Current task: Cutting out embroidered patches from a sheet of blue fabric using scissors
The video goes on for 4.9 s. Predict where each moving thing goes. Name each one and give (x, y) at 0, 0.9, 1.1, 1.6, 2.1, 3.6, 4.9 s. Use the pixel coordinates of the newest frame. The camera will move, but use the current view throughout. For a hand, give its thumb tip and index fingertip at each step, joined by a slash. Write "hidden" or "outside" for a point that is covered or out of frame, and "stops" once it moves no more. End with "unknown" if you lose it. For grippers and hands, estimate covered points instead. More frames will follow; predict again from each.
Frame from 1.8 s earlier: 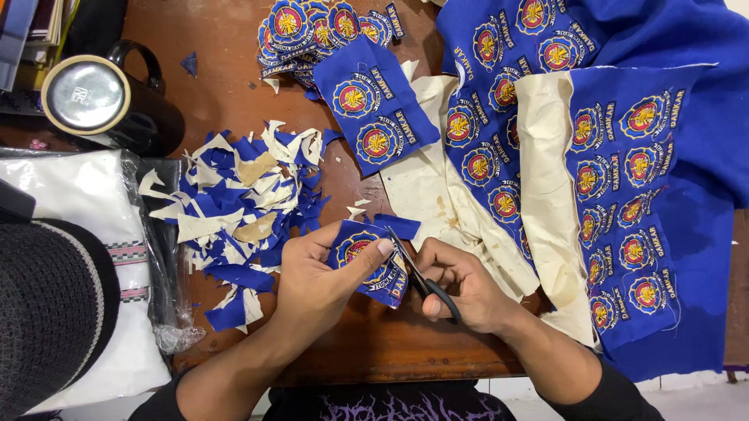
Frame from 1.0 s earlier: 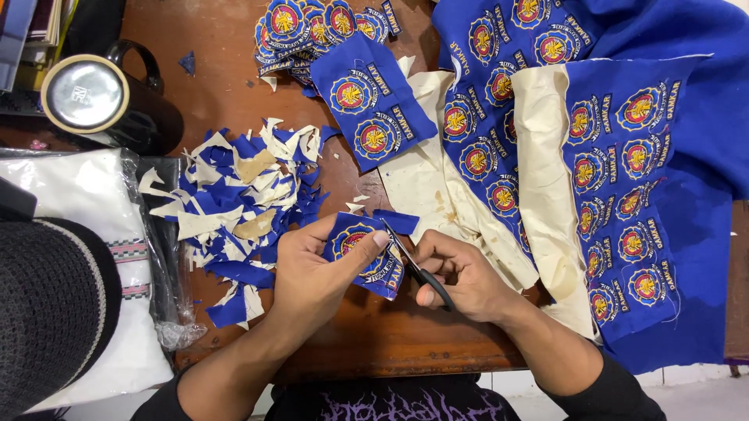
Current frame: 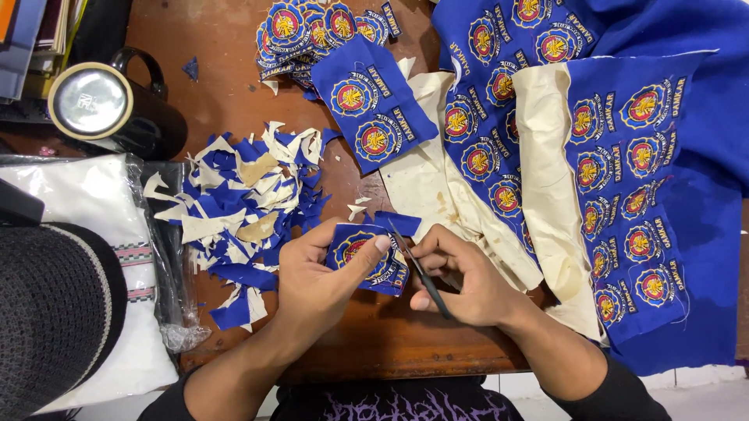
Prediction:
black-handled scissors: (417, 267) (466, 215) (470, 225) (457, 220) (459, 214) (463, 196) (468, 187)
blue fabric piece with one embroidered patch: (367, 256) (366, 245) (376, 239) (371, 234) (422, 249) (422, 222) (412, 215)
left hand: (379, 241)/(374, 245) (372, 243)/(375, 233) (386, 239)/(371, 211) (366, 251)/(333, 201) (437, 294)/(438, 275) (414, 240)/(411, 232) (408, 236)/(405, 240)
right hand: (407, 303)/(410, 262) (438, 236)/(442, 201) (442, 238)/(476, 221) (448, 259)/(458, 257) (441, 257)/(442, 269) (433, 245)/(428, 242) (430, 240)/(439, 230)

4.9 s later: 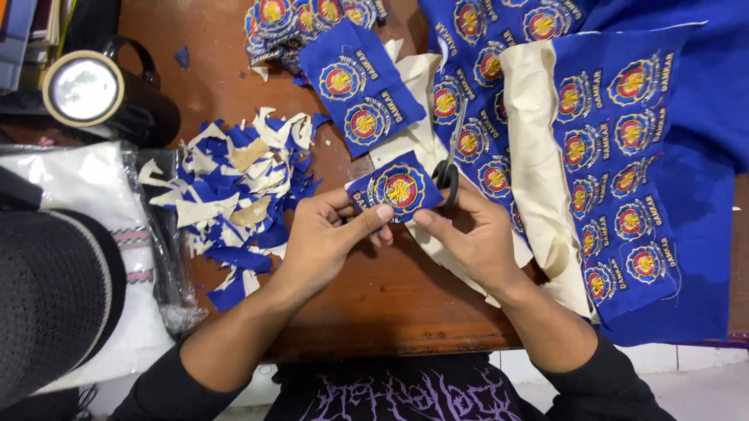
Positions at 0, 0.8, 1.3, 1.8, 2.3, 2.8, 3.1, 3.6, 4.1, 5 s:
black-handled scissors: (451, 161) (538, 133) (461, 156) (473, 161) (439, 202) (443, 229) (455, 194) (449, 207) (419, 229) (409, 242)
blue fabric piece with one embroidered patch: (396, 189) (391, 186) (397, 193) (403, 193) (373, 175) (362, 161) (380, 175) (392, 228) (368, 228) (362, 234)
left hand: (391, 210)/(389, 214) (389, 203)/(387, 208) (387, 207)/(387, 214) (390, 212)/(389, 219) (363, 190)/(365, 191) (357, 188)/(356, 192) (375, 206)/(371, 207) (404, 242)/(401, 227) (386, 229)/(375, 212) (381, 226)/(376, 219)
right hand: (414, 214)/(423, 205) (506, 164)/(497, 171) (432, 197)/(431, 198) (439, 203)/(441, 206) (451, 199)/(453, 212) (447, 274)/(396, 213) (422, 218)/(434, 176) (414, 225)/(436, 187) (407, 256)/(403, 218) (406, 270)/(389, 239)

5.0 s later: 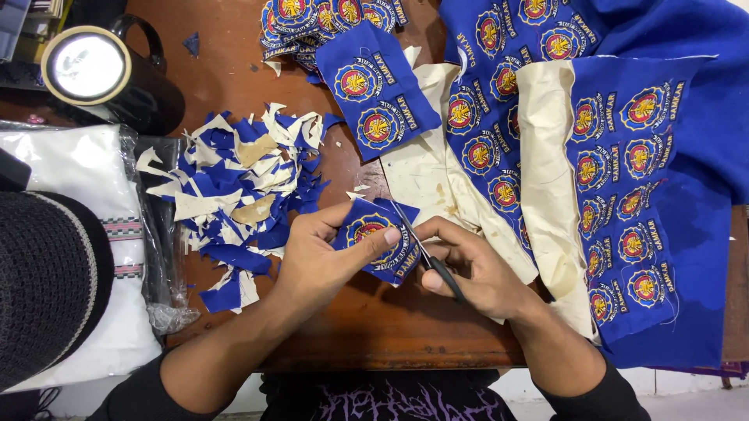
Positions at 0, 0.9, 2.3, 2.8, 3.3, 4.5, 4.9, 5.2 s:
black-handled scissors: (423, 250) (420, 250) (416, 251) (428, 235) (428, 228) (475, 218) (443, 288) (436, 283)
blue fabric piece with one embroidered patch: (376, 240) (375, 242) (371, 241) (370, 237) (385, 234) (376, 194) (383, 188) (383, 188)
left hand: (396, 232)/(391, 224) (389, 231)/(387, 229) (387, 228)/(385, 228) (390, 222)/(389, 222) (396, 234)/(387, 214) (379, 219)/(379, 198) (371, 212)/(354, 205) (367, 208)/(364, 180)
right hand: (420, 279)/(401, 246) (411, 273)/(395, 250) (415, 272)/(400, 259) (418, 252)/(408, 236) (423, 257)/(422, 213) (465, 258)/(456, 209) (450, 344)/(430, 272) (450, 330)/(426, 279)

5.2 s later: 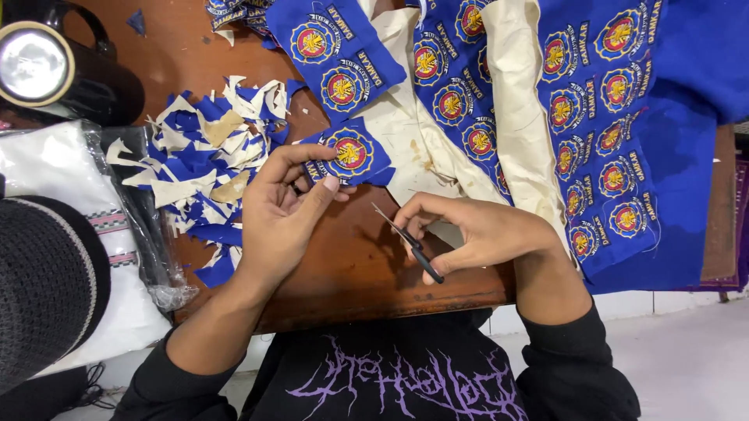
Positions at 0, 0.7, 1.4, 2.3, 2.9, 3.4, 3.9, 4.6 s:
blue fabric piece with one embroidered patch: (345, 154) (369, 174) (355, 171) (369, 180) stops
left hand: (332, 176)/(326, 149) (347, 193)/(347, 170) (331, 188)/(330, 167) (349, 203)/(347, 180) (360, 210)/(355, 189) (362, 207)/(359, 188) (364, 209)/(361, 187) (358, 208)/(344, 174)
right hand: (423, 281)/(400, 236) (423, 283)/(400, 247) (401, 272)/(386, 239) (417, 274)/(398, 246) (408, 267)/(389, 241) (408, 266)/(384, 238) (411, 262)/(391, 238) (409, 264)/(394, 226)

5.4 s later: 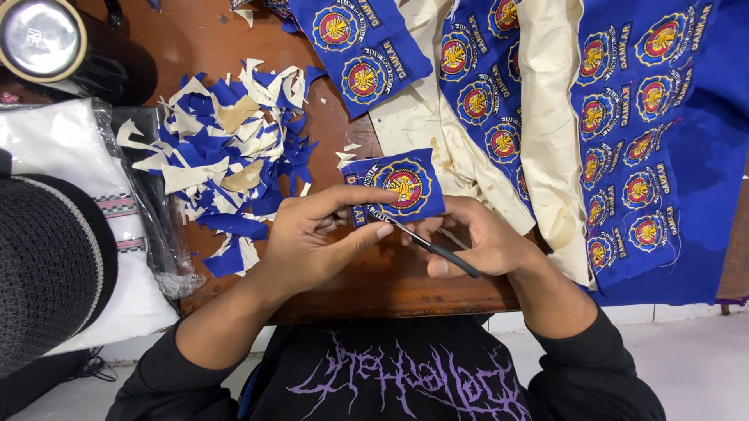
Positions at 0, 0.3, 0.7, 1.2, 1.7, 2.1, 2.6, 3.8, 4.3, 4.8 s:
left hand: (394, 225)/(398, 190) (392, 230)/(391, 190) (388, 231)/(387, 194) (399, 230)/(397, 196) (393, 228)/(390, 197) (392, 230)/(389, 198) (394, 230)/(394, 200) (395, 238)/(397, 205) stops
right hand: (422, 270)/(420, 246) (433, 273)/(419, 246) (436, 272)/(417, 247) (435, 274)/(412, 250) (436, 275)/(411, 244) (433, 276)/(414, 246) (434, 273)/(419, 247) (437, 277)/(427, 254) stops

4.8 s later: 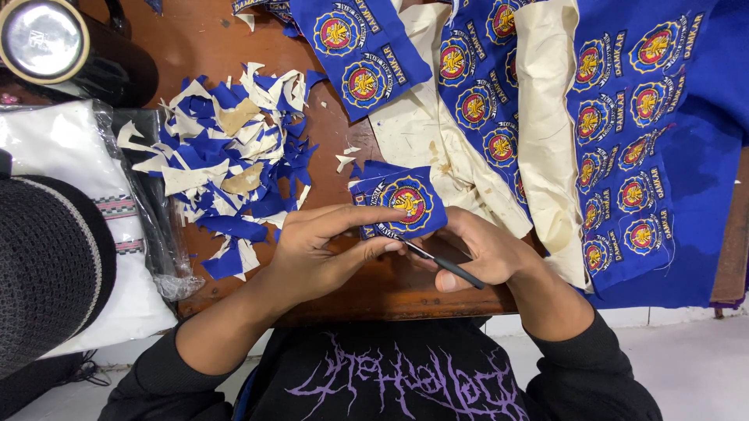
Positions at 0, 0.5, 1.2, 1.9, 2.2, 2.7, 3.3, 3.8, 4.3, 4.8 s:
black-handled scissors: (429, 256) (430, 258) (428, 258) (426, 257) (429, 259) (429, 260) (427, 259) (420, 256) (409, 237) (430, 204)
blue fabric piece with one embroidered patch: (398, 205) (397, 205) (397, 204) (395, 205) (398, 207) (399, 208) (397, 207) (382, 192) (335, 152) (349, 139)
left hand: (397, 240)/(399, 212) (395, 245)/(400, 214) (392, 245)/(395, 211) (393, 241)/(394, 202) (394, 248)/(397, 209) (398, 250)/(401, 210) (393, 247)/(396, 209) (383, 250)/(376, 192) (322, 170)/(328, 145) (339, 159)/(327, 130)
right hand: (433, 284)/(422, 259) (431, 284)/(426, 260) (431, 284)/(424, 260) (430, 285)/(424, 260) (439, 292)/(422, 269) (436, 294)/(420, 271) (435, 288)/(428, 261) (434, 296)/(400, 262) (402, 272)/(389, 230) (412, 239)/(416, 191)

